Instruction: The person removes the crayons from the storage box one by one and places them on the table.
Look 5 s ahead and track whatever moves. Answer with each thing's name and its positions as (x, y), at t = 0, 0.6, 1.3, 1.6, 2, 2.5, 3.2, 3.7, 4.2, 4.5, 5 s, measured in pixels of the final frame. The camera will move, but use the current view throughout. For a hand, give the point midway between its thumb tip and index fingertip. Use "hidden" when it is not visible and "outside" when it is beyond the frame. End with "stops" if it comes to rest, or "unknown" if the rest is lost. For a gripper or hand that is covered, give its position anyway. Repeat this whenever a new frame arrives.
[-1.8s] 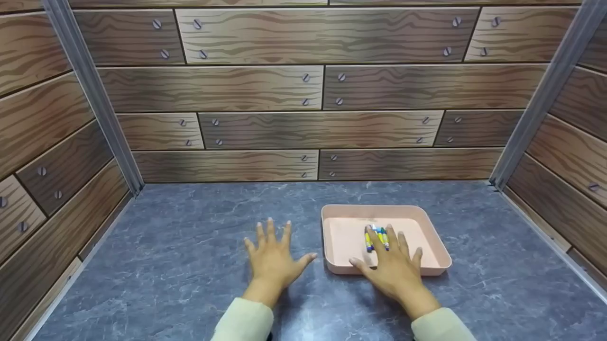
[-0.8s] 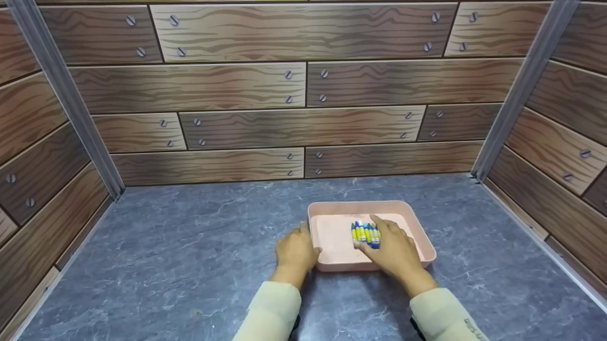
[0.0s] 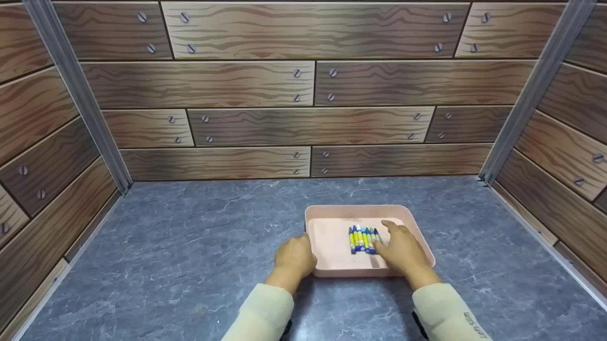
pink plastic tray: (367, 241) (351, 252) (333, 265) (323, 271) (314, 276) (309, 279) stops
black-tipped crayon: (377, 240) (377, 240) (377, 240) (334, 272) (325, 275) (320, 275) (377, 260) (378, 279) (379, 281) stops
left hand: (316, 250) (299, 264) (278, 274) (266, 280) (257, 285) (248, 285) unknown
right hand: (385, 233) (375, 243) (359, 257) (346, 268) (337, 271) (332, 270) (384, 254) (385, 274) (381, 277) (385, 260) (352, 245)

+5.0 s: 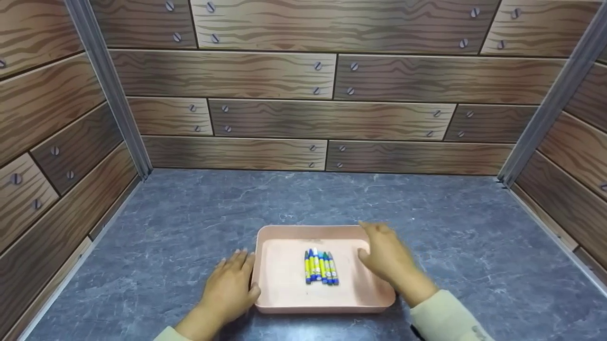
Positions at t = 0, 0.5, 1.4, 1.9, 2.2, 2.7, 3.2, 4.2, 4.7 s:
gray-tipped crayon: (333, 268) (333, 268) (333, 268) (339, 261) (351, 249) (394, 250) (409, 276) (405, 280) (405, 280)
right hand: (367, 238) (345, 255) (343, 268) (346, 260) (359, 248) (399, 248) (415, 273) (404, 247) (384, 240)

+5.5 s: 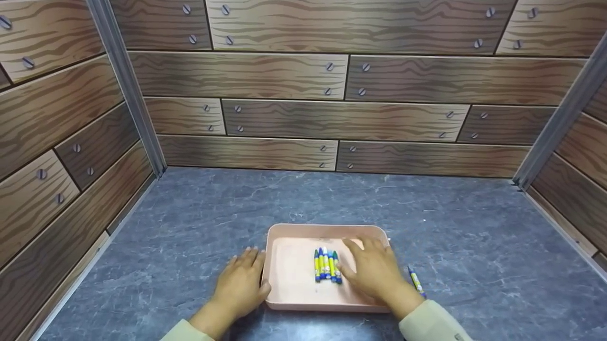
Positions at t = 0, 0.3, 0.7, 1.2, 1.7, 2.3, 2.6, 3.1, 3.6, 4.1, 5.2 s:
green-tipped crayon: (338, 267) (338, 267) (337, 267) (338, 265) (338, 265) (353, 248) (389, 238) (426, 264) (430, 281) stops
right hand: (349, 252) (346, 262) (347, 266) (347, 268) (347, 271) (364, 253) (397, 244) (434, 268) (440, 285) (441, 272) (386, 234)

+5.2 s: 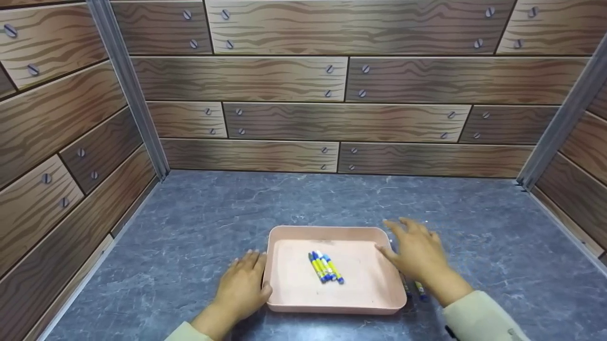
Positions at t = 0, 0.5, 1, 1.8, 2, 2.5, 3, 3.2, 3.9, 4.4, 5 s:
light-blue-tipped crayon: (334, 269) (334, 269) (334, 269) (335, 266) (335, 266) (342, 252) (390, 239) (417, 245) (449, 282) (449, 287) (449, 287)
right hand: (387, 235) (356, 246) (343, 265) (345, 271) (347, 271) (354, 259) (399, 246) (426, 254) (460, 289) (455, 282) (423, 247)

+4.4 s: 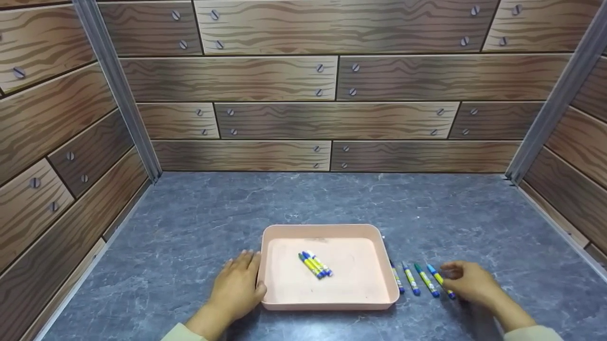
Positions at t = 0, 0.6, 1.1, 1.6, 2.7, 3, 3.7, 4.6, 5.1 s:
white-tipped crayon: (321, 263) (321, 263) (321, 263) (321, 263) (321, 263) (319, 261) (321, 261) (386, 237) (427, 247)
right hand: (446, 276) (414, 242) (383, 236) (357, 242) (328, 256) (328, 260) (329, 266) (395, 241) (435, 252)

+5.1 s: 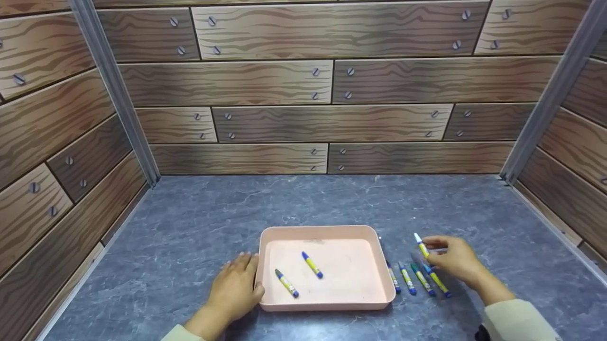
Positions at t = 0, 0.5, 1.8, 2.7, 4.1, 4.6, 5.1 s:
white-tipped crayon: (422, 246) (442, 264) (450, 278) stops
right hand: (430, 252) (449, 268) (433, 243) (369, 228) (315, 259) (314, 265) (318, 259)

